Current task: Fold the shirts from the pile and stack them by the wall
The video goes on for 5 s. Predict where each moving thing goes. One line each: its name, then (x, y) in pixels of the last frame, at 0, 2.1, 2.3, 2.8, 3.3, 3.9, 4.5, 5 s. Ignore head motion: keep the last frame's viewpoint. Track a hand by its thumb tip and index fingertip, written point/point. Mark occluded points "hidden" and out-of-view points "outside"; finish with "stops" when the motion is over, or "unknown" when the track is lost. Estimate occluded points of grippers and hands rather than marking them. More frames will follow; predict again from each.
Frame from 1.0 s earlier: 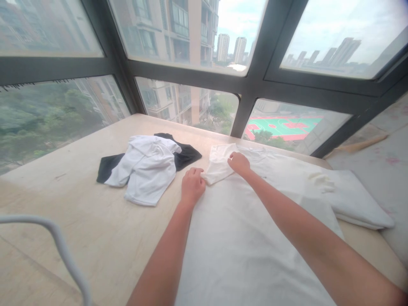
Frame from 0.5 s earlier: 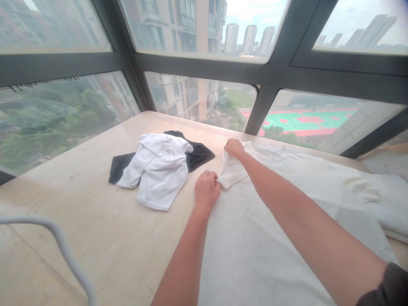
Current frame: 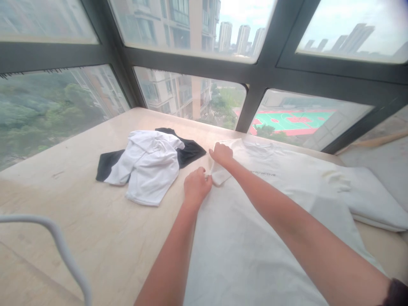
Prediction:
cream T-shirt with small chest print: (261, 219) (308, 232) (293, 226) (258, 219) (267, 222) (257, 203) (247, 202) (248, 204)
left hand: (208, 177)/(204, 174) outside/(301, 287) outside/(283, 284) outside/(243, 273) (250, 289)/(257, 262) (314, 183)/(316, 176) (306, 187)/(309, 186) (306, 186)/(305, 185)
right hand: (212, 149)/(216, 149) (238, 169)/(238, 160) (225, 168)/(226, 159) (209, 162)/(213, 153) (319, 173)/(313, 171) (319, 179)/(312, 174) (329, 172)/(319, 164) (321, 156)/(316, 155)

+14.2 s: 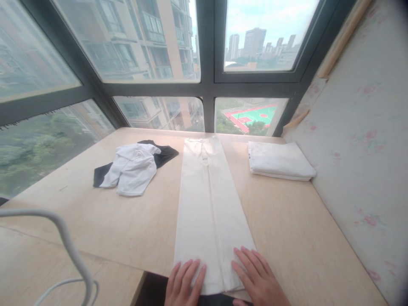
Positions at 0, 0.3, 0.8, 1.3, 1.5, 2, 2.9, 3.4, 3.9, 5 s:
cream T-shirt with small chest print: (209, 196) (210, 199) (212, 204) (219, 226) (219, 212) (215, 208) (222, 223) (225, 223) (224, 219) (223, 218)
left hand: (192, 284)/(205, 270) (188, 294)/(203, 278) outside/(184, 300) (190, 279)/(194, 277) (189, 201)/(188, 199) (182, 201)/(182, 195) (226, 243)/(227, 219) (221, 232)/(221, 211) (221, 202)/(218, 187) (195, 289)/(210, 282)
right hand: (235, 298)/(233, 264) (243, 290)/(234, 271) (271, 293)/(256, 289) (288, 256)/(277, 259) (240, 189)/(239, 188) (237, 184)/(232, 177) (233, 237)/(225, 218) (234, 230)/(227, 214) (226, 202)/(224, 188) (281, 284)/(260, 275)

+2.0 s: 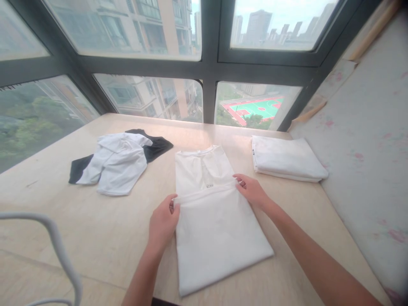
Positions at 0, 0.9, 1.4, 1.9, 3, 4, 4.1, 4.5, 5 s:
cream T-shirt with small chest print: (214, 212) (222, 232) (225, 232) (223, 225) (224, 227) (236, 243) (234, 231) (221, 206) (221, 208)
left hand: (175, 204)/(176, 196) (226, 256)/(229, 228) (221, 243)/(222, 218) (221, 205)/(218, 188) outside (175, 267)/(177, 259) (182, 212)/(183, 205) (189, 180)/(189, 171) (220, 200)/(219, 183)
right hand: (239, 185)/(233, 177) (234, 248)/(225, 226) (236, 241)/(228, 221) (226, 205)/(224, 189) outside/(267, 299) (311, 254)/(303, 246) (287, 205)/(280, 201) (242, 171)/(241, 164) (225, 193)/(222, 181)

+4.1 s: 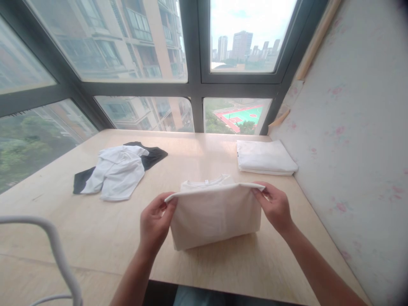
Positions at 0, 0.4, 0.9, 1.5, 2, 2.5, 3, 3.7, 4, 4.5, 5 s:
cream T-shirt with small chest print: (215, 212) (211, 201) (210, 202) (210, 202) (210, 204) (241, 170) (260, 150) (260, 151) stops
left hand: (174, 202)/(175, 197) (182, 182)/(182, 175) (210, 196)/(208, 183) (184, 198)/(177, 190) (189, 205)/(187, 205) (218, 161)/(217, 158) (243, 154)/(239, 154) (241, 158)/(236, 156) (244, 155)/(240, 156) (243, 154)/(240, 156) (237, 157)/(232, 155)
right hand: (254, 190)/(250, 188) (227, 171)/(227, 166) (214, 191)/(211, 181) (238, 191)/(237, 182) (233, 194)/(231, 195) (264, 155)/(259, 153) (282, 156)/(283, 154) (273, 156)/(272, 156) (273, 157)/(274, 158) (272, 157)/(271, 159) (275, 156)/(277, 154)

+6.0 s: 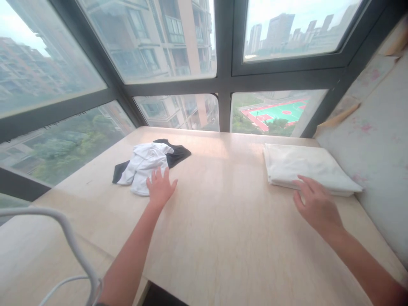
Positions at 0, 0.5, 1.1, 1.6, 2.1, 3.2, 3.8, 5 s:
bright white shirt: (147, 166) (157, 175) (160, 173) (146, 161) (208, 193) (210, 204) (211, 205) (243, 253)
black shirt: (177, 154) (155, 177) (160, 183) (168, 182) (153, 183) stops
left hand: (179, 180)/(173, 173) (179, 196)/(183, 197) (162, 179)/(153, 174) (119, 160)/(116, 161) (198, 164)/(200, 168) (209, 238)/(205, 231) (222, 246)/(220, 230) (181, 222)/(183, 215)
right hand: (297, 194)/(290, 178) (262, 221)/(253, 208) (262, 220)/(255, 209) (263, 218)/(255, 208) (263, 219)/(255, 208) (251, 219)/(252, 209) (251, 213)/(247, 207) (323, 276)/(318, 250)

